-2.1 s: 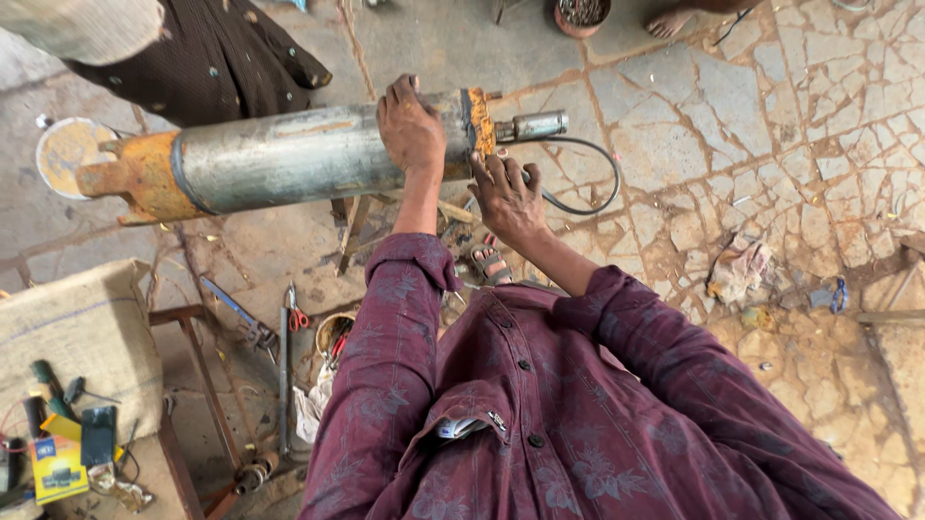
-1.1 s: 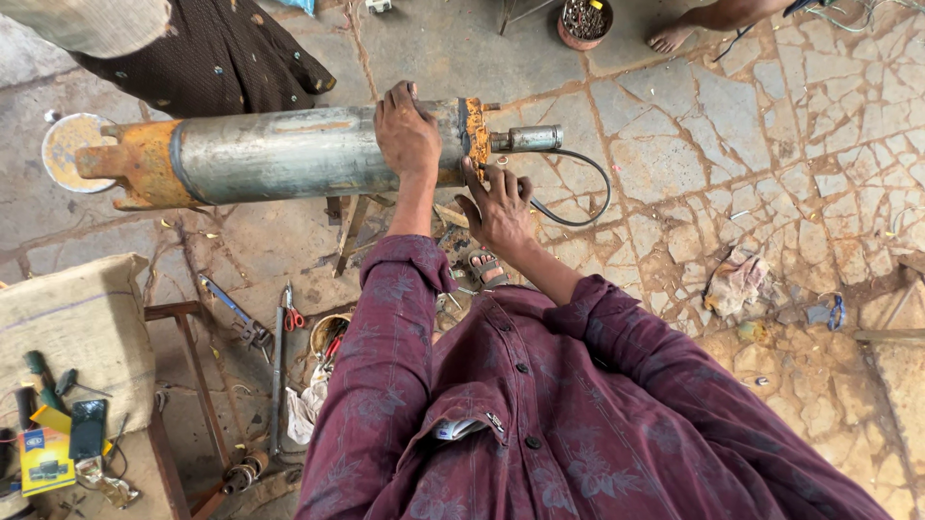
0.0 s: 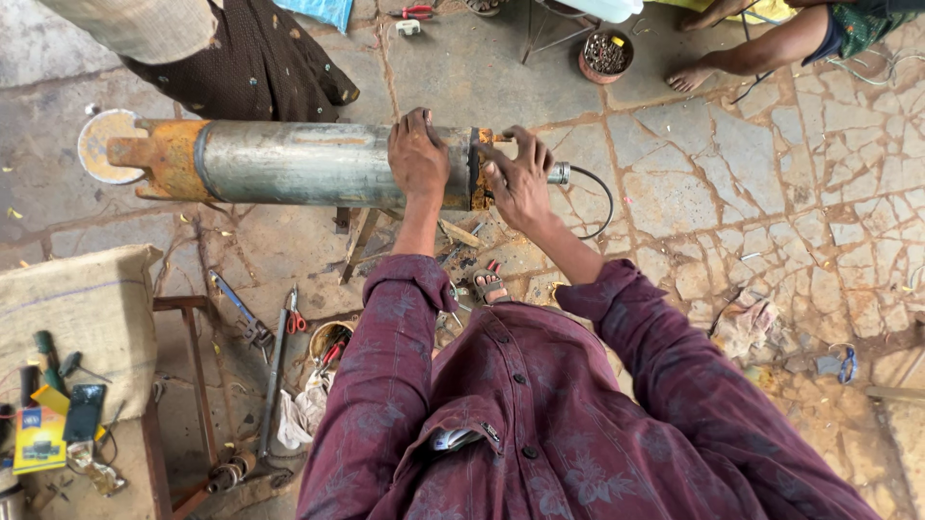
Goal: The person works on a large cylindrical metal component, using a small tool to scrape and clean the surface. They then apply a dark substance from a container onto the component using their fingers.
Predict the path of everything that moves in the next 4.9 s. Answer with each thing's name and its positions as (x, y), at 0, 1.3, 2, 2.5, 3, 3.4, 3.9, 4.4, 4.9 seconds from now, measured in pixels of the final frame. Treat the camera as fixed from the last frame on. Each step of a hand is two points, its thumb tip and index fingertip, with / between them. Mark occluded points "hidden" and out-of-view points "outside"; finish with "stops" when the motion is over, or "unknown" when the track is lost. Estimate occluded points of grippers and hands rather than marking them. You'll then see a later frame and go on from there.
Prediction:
large steel cylindrical pump motor with rusty orange ends: (318, 163) (335, 167) (320, 173) (317, 177) (317, 164) (319, 164) (353, 211) stops
small black lump of putty: hidden hidden hidden hidden hidden hidden (501, 279) (508, 294) (486, 297)
left hand: (425, 122)/(425, 113) (437, 124)/(435, 108) (433, 125)/(431, 112) (437, 129)/(431, 110) (439, 124)/(434, 108) (440, 119)/(436, 105) (493, 264)/(505, 280) (518, 287)/(523, 307) (475, 277)/(495, 284)
right hand: (489, 165)/(479, 142) (485, 230)/(483, 191) (481, 209)/(485, 164) (478, 228)/(486, 196) (462, 234)/(482, 188) (472, 240)/(479, 197) (517, 294)/(509, 264) (531, 304)/(522, 285) (560, 201)/(550, 193)

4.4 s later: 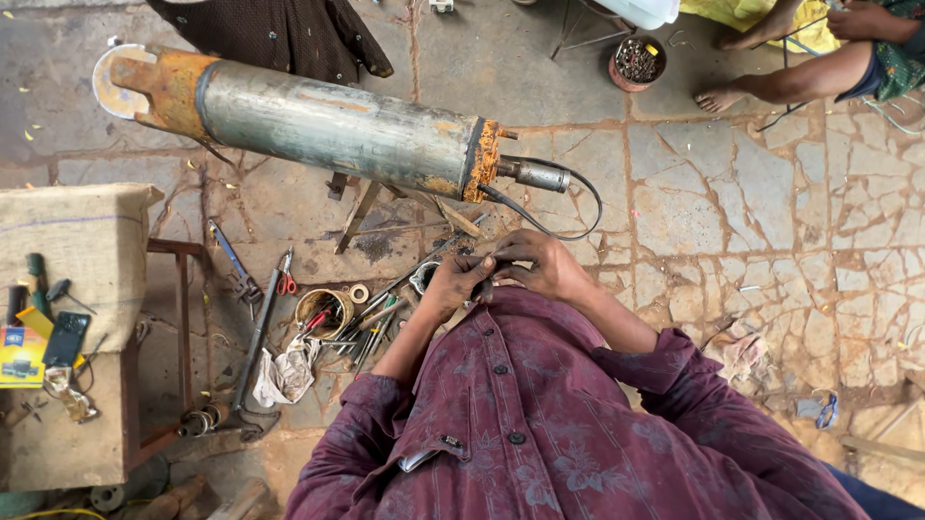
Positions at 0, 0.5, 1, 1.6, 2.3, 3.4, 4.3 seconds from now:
large steel cylindrical pump motor with rusty orange ends: (321, 124) (321, 124) (266, 123) (307, 127) (309, 124) (302, 99) (298, 95)
small black lump of putty: (481, 266) (464, 271) hidden hidden hidden (408, 72) (416, 67)
left hand: (493, 261)/(496, 283) (456, 250)/(474, 260) (460, 227)/(478, 213) (469, 198)/(481, 176) (403, 235)/(431, 241) (413, 56)/(410, 71) (418, 50)/(415, 64)
right hand: (501, 278)/(495, 258) (545, 183)/(538, 174) (472, 191)/(480, 106) (479, 185)/(482, 109) (521, 114)/(524, 104) (474, 105)/(475, 95) (474, 91)/(485, 91)

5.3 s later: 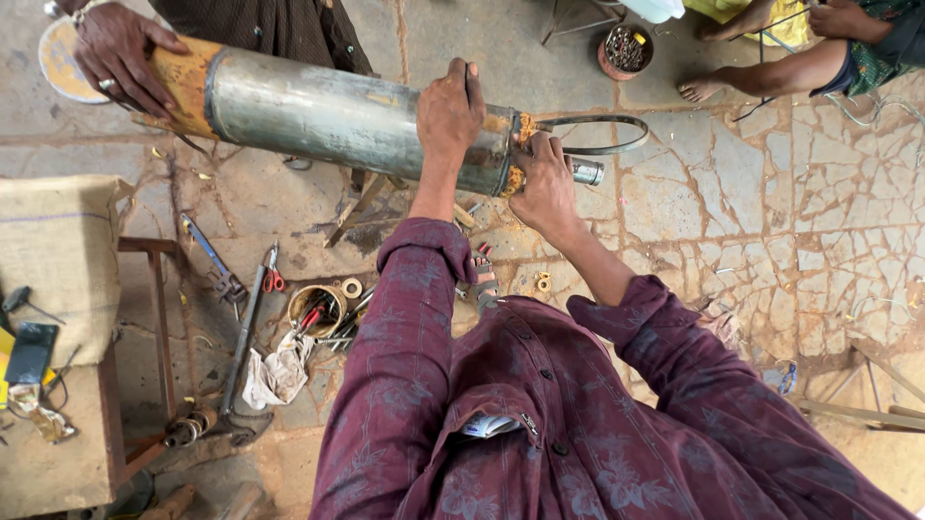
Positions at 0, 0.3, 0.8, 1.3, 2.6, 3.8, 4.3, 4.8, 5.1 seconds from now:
large steel cylindrical pump motor with rusty orange ends: (335, 116) (333, 116) (333, 117) (329, 118) (335, 119) (353, 122) (349, 115) (351, 108) (352, 105)
small black lump of putty: hidden hidden hidden hidden (451, 102) (482, 176) (458, 88) (462, 82) (462, 79)
left hand: (473, 67)/(466, 78) (465, 64)/(461, 79) (463, 65)/(459, 81) (460, 71)/(457, 85) (470, 101)/(467, 95) (499, 168)/(494, 176) (477, 82)/(466, 84) (481, 72)/(467, 81) (479, 66)/(464, 79)
right hand: (528, 191)/(515, 155) (547, 158)/(519, 108) (541, 148)/(512, 112) (541, 171)/(508, 131) (533, 195)/(507, 151) (542, 174)/(538, 167) (528, 142)/(533, 128) (501, 176)/(523, 136) (496, 193)/(517, 154)

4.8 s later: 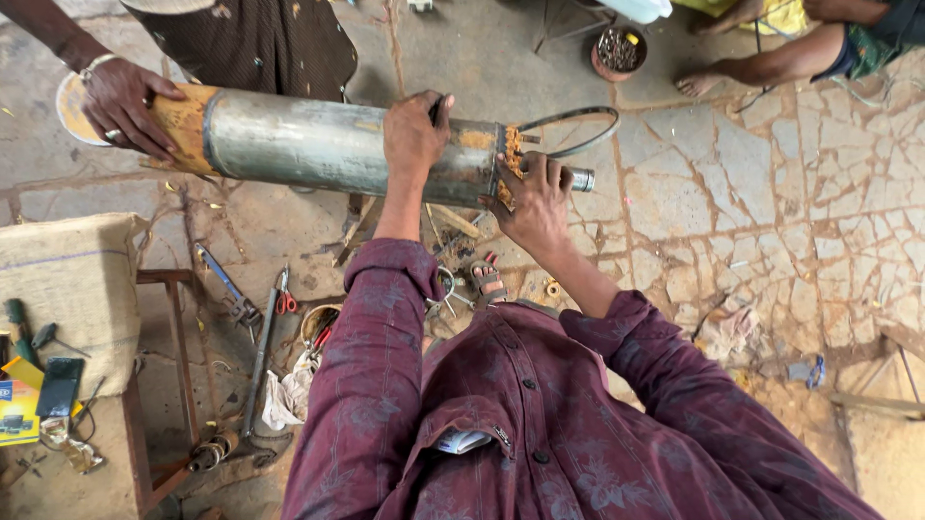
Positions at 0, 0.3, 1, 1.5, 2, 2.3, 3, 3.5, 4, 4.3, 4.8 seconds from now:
right hand: (480, 202)/(500, 160) (478, 217)/(497, 176) (477, 231)/(493, 186) (496, 217)/(483, 180) (480, 205)/(496, 151) (468, 231)/(490, 174) (466, 247)/(481, 206) (472, 208)/(496, 157) (501, 196)/(492, 163) (480, 170)/(495, 135) (464, 232)/(486, 172)

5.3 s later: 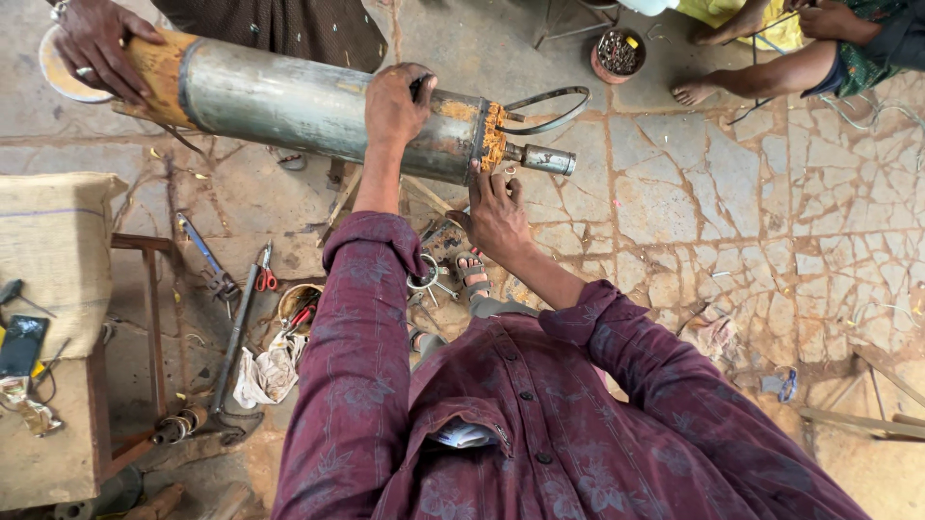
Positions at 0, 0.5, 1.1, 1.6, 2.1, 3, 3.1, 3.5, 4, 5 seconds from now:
large steel cylindrical pump motor with rusty orange ends: (309, 107) (369, 121) stops
stained pale plastic mug of dark paste: (423, 270) (423, 270) (423, 270) (406, 242) (404, 264) (507, 247) (486, 208) (441, 21) (458, 26) (448, 31)
small black lump of putty: (416, 88) (385, 143) (444, 334) (474, 344) hidden hidden hidden hidden hidden hidden
left hand: (432, 78)/(428, 77) (390, 147)/(390, 118) (455, 320)/(458, 324) (481, 341)/(463, 341) (426, 287)/(419, 299) (475, 272)/(464, 282) (452, 234)/(441, 243) (420, 40)/(412, 71) (459, 61)/(450, 77) (466, 67)/(455, 81)
right hand: (449, 217)/(476, 164) (475, 252)/(464, 215) (465, 331)/(455, 314) (423, 240)/(432, 222) (440, 278)/(449, 278) (506, 278)/(497, 265) (557, 221)/(552, 216) (506, 153)/(520, 115) (495, 214)/(517, 140) (493, 226)/(521, 146)

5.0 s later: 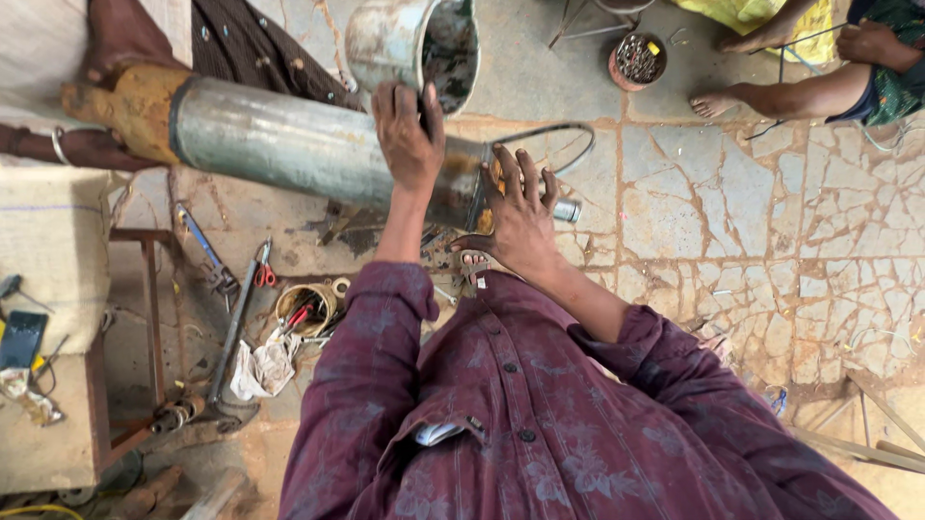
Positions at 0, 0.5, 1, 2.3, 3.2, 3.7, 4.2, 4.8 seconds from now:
stained pale plastic mug of dark paste: (416, 51) (433, 54) (371, 180) (401, 286) (402, 290) (408, 295) stops
left hand: (433, 93)/(420, 106) (433, 87)/(421, 97) (343, 242)/(343, 230) (402, 322)/(391, 331) (376, 320)/(372, 333) (383, 323)/(377, 342) stops
right hand: (456, 257)/(492, 175) (464, 241)/(494, 176) (459, 222)/(496, 160) (448, 312)/(452, 302) (475, 197)/(481, 162) (479, 185)/(501, 152) (493, 175)/(510, 135) (461, 219)/(491, 163)

